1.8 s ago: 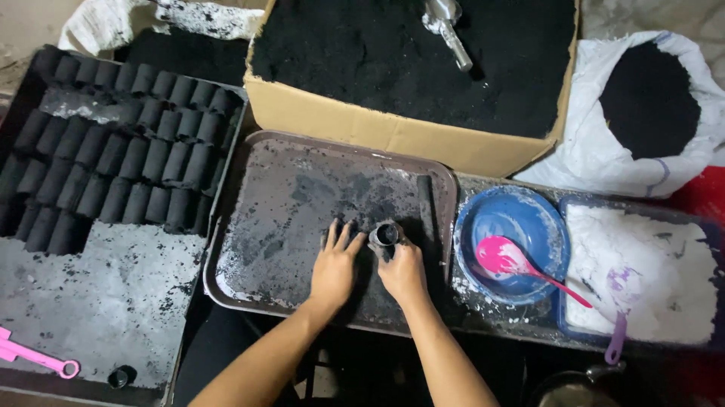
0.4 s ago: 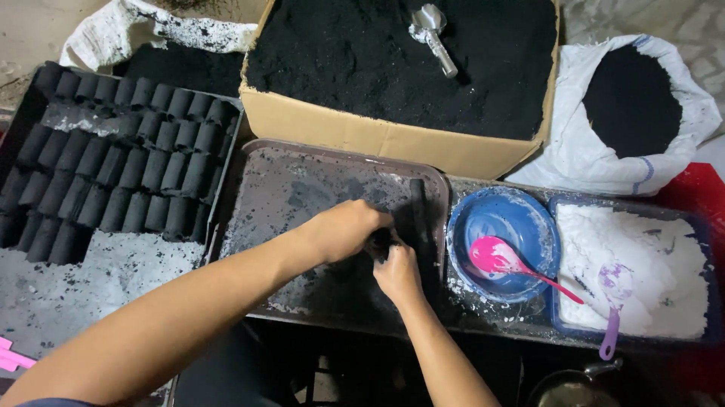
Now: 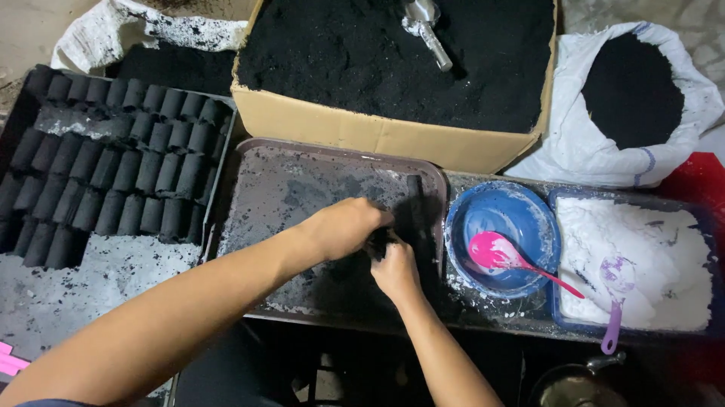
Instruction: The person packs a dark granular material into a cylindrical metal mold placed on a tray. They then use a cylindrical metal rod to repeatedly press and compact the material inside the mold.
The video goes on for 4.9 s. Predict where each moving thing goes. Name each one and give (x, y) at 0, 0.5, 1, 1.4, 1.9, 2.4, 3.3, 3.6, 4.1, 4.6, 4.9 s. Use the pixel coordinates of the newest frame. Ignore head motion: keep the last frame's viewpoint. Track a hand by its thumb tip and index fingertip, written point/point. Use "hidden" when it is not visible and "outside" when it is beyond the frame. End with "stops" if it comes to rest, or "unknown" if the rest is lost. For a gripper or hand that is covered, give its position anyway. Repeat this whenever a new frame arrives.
left hand: (365, 232)/(371, 231) (367, 229)/(375, 230) (380, 227)/(371, 217) (370, 230)/(366, 222) (373, 224)/(372, 219) (367, 222)/(369, 218) (373, 214)/(373, 218) (387, 220)/(381, 223) (386, 220)/(383, 222) (342, 233)/(343, 225) (341, 274)/(290, 246)
right hand: (378, 247)/(378, 246) (379, 248)/(379, 249) (378, 248)/(376, 242) (379, 247)/(376, 236) (382, 250)/(379, 242) (370, 244)/(375, 232) (370, 239)/(377, 231) (376, 245)/(376, 257) (375, 243)/(382, 264) (381, 250)/(377, 238) (377, 249)/(377, 246)

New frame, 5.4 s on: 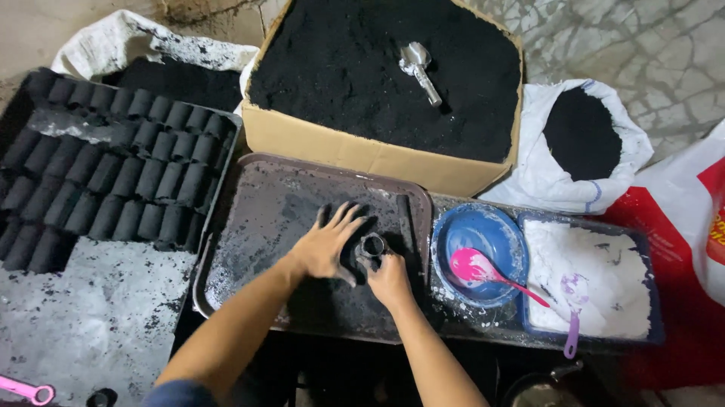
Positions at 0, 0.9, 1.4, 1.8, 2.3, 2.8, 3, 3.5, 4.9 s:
left hand: (357, 291)/(365, 218) (357, 297)/(314, 250) (340, 293)/(349, 267) (362, 294)/(342, 244) (345, 276)/(349, 248) (359, 268)/(343, 242) (345, 274)/(350, 252) (341, 300)/(353, 278) (351, 245)/(363, 241)

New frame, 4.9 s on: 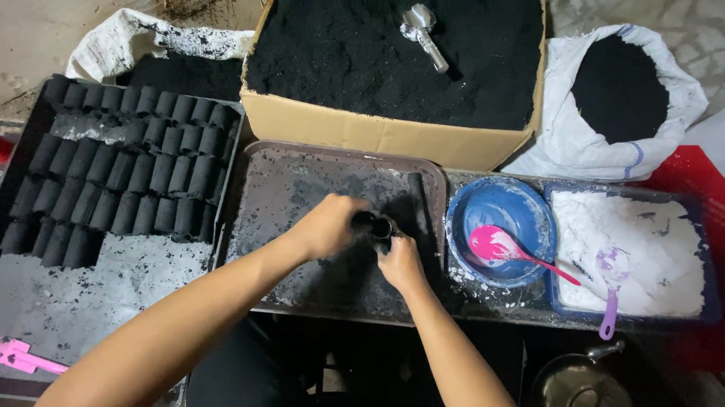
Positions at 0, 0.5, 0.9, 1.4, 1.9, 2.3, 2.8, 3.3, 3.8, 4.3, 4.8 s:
left hand: (355, 228)/(367, 224) (367, 223)/(379, 220) (344, 213)/(343, 193) (351, 245)/(350, 230) (382, 257)/(378, 211) (365, 265)/(363, 239) (384, 292)/(342, 241) (367, 265)/(307, 224) (375, 253)/(335, 224) (360, 253)/(362, 231) (358, 269)/(333, 218)

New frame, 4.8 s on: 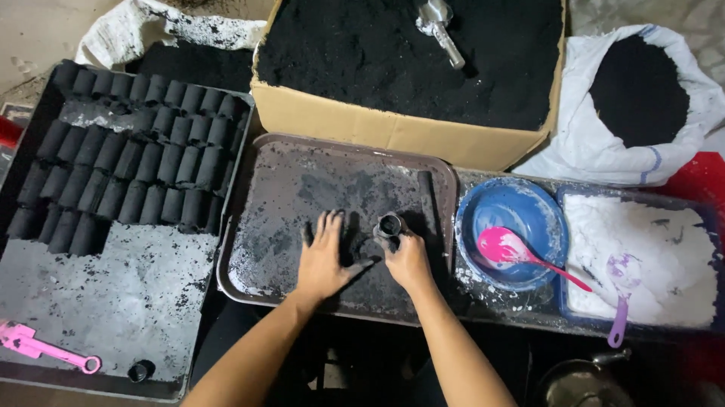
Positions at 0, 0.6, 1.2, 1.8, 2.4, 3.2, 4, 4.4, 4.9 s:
left hand: (364, 266)/(341, 213) (365, 265)/(371, 246) (341, 254)/(359, 244) (361, 212)/(358, 212) (383, 222)/(392, 219) (355, 206)/(355, 176) (377, 245)/(379, 217) (361, 248)/(368, 241) (354, 255)/(363, 240)

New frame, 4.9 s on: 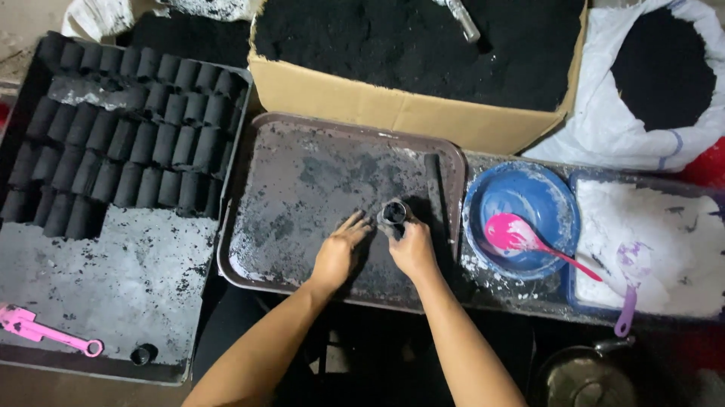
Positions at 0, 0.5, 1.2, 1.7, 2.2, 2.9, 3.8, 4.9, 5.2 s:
cylindrical metal mold: (394, 215) (395, 213) (395, 215) (400, 225) (401, 221) (401, 219) (396, 217) (382, 211) (358, 203)
left hand: (357, 245)/(367, 229) (353, 258)/(364, 246) (340, 184)/(342, 178) (405, 219)/(419, 211) (407, 237)/(413, 190) (400, 244)/(403, 211) (345, 241)/(358, 227) (358, 271)/(367, 251) (354, 225)/(343, 184)
right hand: (390, 230)/(394, 226) (391, 230)/(393, 225) (389, 227)/(392, 226) (396, 231)/(396, 226) (395, 236)/(390, 224) (391, 226)/(387, 219) (392, 230)/(394, 223) (376, 222)/(378, 215) (362, 217)/(359, 211)

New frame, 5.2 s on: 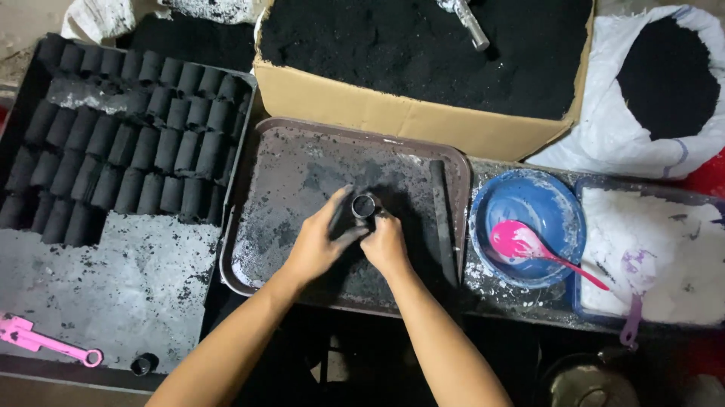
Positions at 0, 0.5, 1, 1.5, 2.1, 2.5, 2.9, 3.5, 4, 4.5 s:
cylindrical metal mold: (364, 208) (358, 207) (360, 203) (360, 201) (357, 201) (354, 202) (356, 204) (354, 204) (349, 204) (347, 208)
left hand: (361, 231)/(350, 189) (358, 225)/(363, 189) (357, 219)/(365, 186) (359, 220)/(365, 187) (362, 217)/(365, 198) (358, 217)/(364, 196) (357, 218)/(365, 192) (356, 219)/(362, 196) (342, 225)/(352, 195) (340, 223)/(353, 187)
right hand: (367, 222)/(364, 216) (402, 214)/(407, 196) (367, 239)/(372, 227) (403, 235)/(420, 232) (334, 268)/(338, 255) (355, 276)/(340, 261) (375, 282)/(357, 269) (377, 225)/(375, 215) (344, 195)/(341, 187) (346, 204)/(338, 197)

